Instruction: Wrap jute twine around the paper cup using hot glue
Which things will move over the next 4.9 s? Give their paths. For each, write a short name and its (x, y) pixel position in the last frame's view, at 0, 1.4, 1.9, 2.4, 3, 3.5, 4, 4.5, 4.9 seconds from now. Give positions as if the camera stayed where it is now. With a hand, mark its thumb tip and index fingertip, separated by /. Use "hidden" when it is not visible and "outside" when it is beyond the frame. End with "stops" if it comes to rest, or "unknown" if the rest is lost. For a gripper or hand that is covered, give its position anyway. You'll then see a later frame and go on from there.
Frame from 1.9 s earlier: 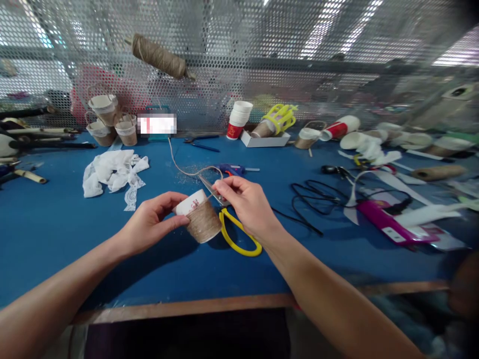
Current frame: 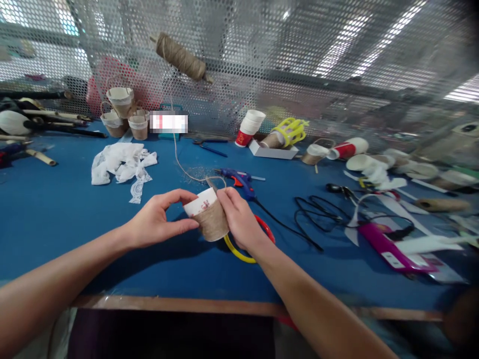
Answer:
twine-wrapped paper cup: (208, 215) (202, 211) (199, 204) stops
blue hot glue gun: (241, 182) (240, 179) (260, 168) (243, 199) (242, 205) (242, 206) (242, 208) (245, 203) (246, 200)
jute twine strand: (183, 171) (175, 163) stops
left hand: (198, 224)/(198, 205) (195, 212)/(192, 218) (191, 206)/(189, 212) (190, 203)/(189, 207) (191, 204)/(188, 211) (190, 204)/(188, 210) (190, 205)/(187, 210) stops
right hand: (218, 190)/(220, 202) (242, 182)/(245, 181) (246, 183)/(245, 182) (231, 211)/(245, 225) (231, 216)/(250, 234) (231, 217)/(245, 231) (231, 218)/(249, 234) (233, 214)/(249, 227) (234, 212)/(252, 227)

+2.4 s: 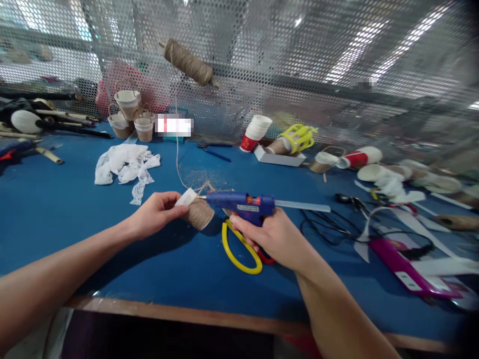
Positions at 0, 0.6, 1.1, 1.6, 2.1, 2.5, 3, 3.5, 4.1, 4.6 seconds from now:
right hand: (231, 218)/(245, 234) (231, 223)/(250, 243) (231, 224)/(245, 239) (231, 225)/(249, 243) (233, 221)/(250, 236) (234, 219)/(252, 236) (236, 219)/(257, 238) (236, 217)/(257, 238) (232, 224)/(251, 243) (232, 221)/(255, 244)

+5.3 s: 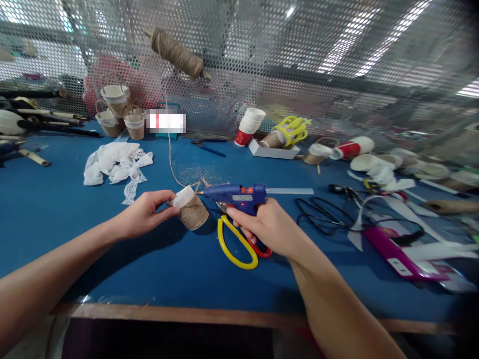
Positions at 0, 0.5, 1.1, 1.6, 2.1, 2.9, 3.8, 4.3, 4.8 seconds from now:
twine-wrapped paper cup: (191, 209) (192, 209) (191, 209) (190, 208) (188, 202) (187, 196) (204, 228) (198, 224) (199, 239)
blue hot glue gun: (239, 196) (240, 199) (235, 205) (235, 196) (242, 183) (247, 182) stops
jute twine strand: (170, 163) (170, 163) (170, 163) (170, 163) (170, 163) (170, 163) (180, 158) (166, 170) (176, 164)
left hand: (179, 209)/(180, 212) (180, 209)/(177, 213) (180, 207)/(178, 213) (179, 207)/(178, 212) (177, 201)/(172, 208) (175, 197)/(171, 202) (187, 232)/(189, 236) (188, 221)/(185, 227) (189, 235)/(190, 238)
right hand: (228, 210)/(251, 235) (227, 212)/(251, 234) (223, 218)/(243, 236) (225, 207)/(246, 231) (231, 193)/(237, 200) (229, 177)/(225, 190) (214, 188)/(209, 196) (208, 192)/(205, 194) (207, 200)/(207, 204)

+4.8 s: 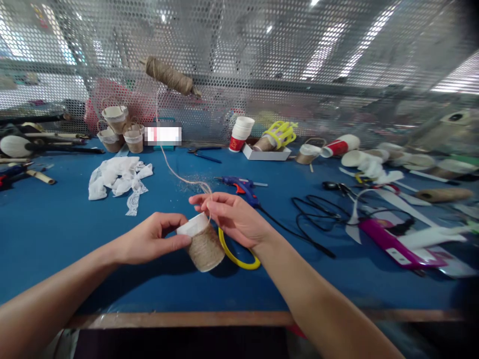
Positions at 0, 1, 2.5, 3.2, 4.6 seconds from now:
twine-wrapped paper cup: (201, 242) (198, 226) (194, 225) (187, 225) (200, 225)
jute twine strand: (175, 174) (185, 173) (177, 175) (172, 176) (167, 171)
left hand: (191, 239)/(193, 242) (185, 224)/(183, 229) (189, 226)/(189, 231) (194, 225)/(189, 228) (193, 228)/(188, 234)
right hand: (205, 204)/(206, 208) (204, 197)/(210, 203) (199, 207)/(201, 213) (193, 211)/(196, 216) (236, 181)/(238, 180)

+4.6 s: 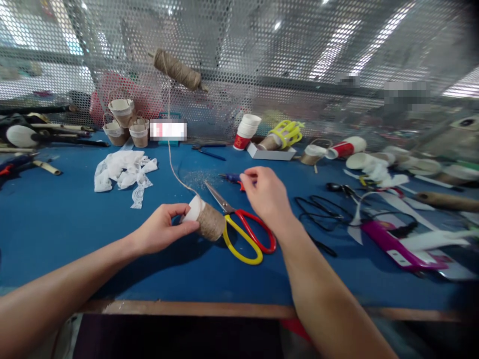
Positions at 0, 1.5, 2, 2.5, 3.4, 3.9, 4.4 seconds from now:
twine-wrapped paper cup: (206, 219) (197, 207) (195, 207) (193, 206) (195, 208) stops
blue hot glue gun: (235, 179) (240, 198) (236, 206) (233, 212) (242, 200) stops
left hand: (198, 222)/(193, 228) (190, 210)/(188, 216) (190, 209)/(187, 216) (190, 209)/(186, 216) (185, 212)/(182, 216) stops
right hand: (242, 179)/(244, 178) (229, 211)/(248, 230) (227, 218)/(237, 231) (226, 221)/(234, 233) (230, 214)/(248, 230) (232, 211)/(252, 230) (231, 211)/(256, 234)

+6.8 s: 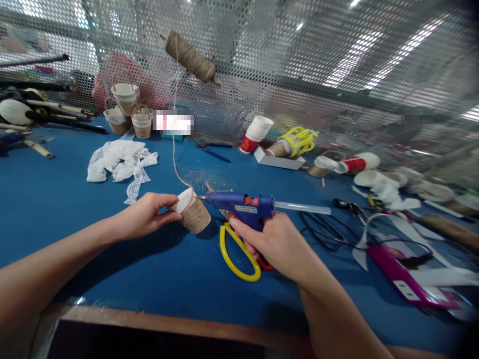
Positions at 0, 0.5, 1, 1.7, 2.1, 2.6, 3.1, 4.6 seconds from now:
twine-wrapped paper cup: (193, 211) (190, 211) (193, 212) (192, 212) (191, 210) (193, 210) (205, 231) (203, 231)
blue hot glue gun: (242, 205) (234, 221) (244, 206) (240, 201) (252, 185) (247, 185) (253, 193) (253, 193)
jute twine strand: (174, 164) (174, 164) (174, 164) (174, 164) (174, 164) (174, 164) (186, 161) (207, 155)
left hand: (181, 214)/(176, 219) (182, 214)/(174, 220) (181, 216)/(178, 219) (180, 215)/(177, 218) (181, 214)/(174, 219) (179, 215)/(175, 220) (189, 237)/(191, 242) (187, 231)/(189, 232)
right hand: (230, 219)/(246, 238) (224, 231)/(235, 248) (230, 221)/(255, 247) (228, 216)/(251, 244) (241, 193)/(247, 200) (244, 188)/(248, 196) (204, 188)/(199, 200) (219, 202)/(220, 199)

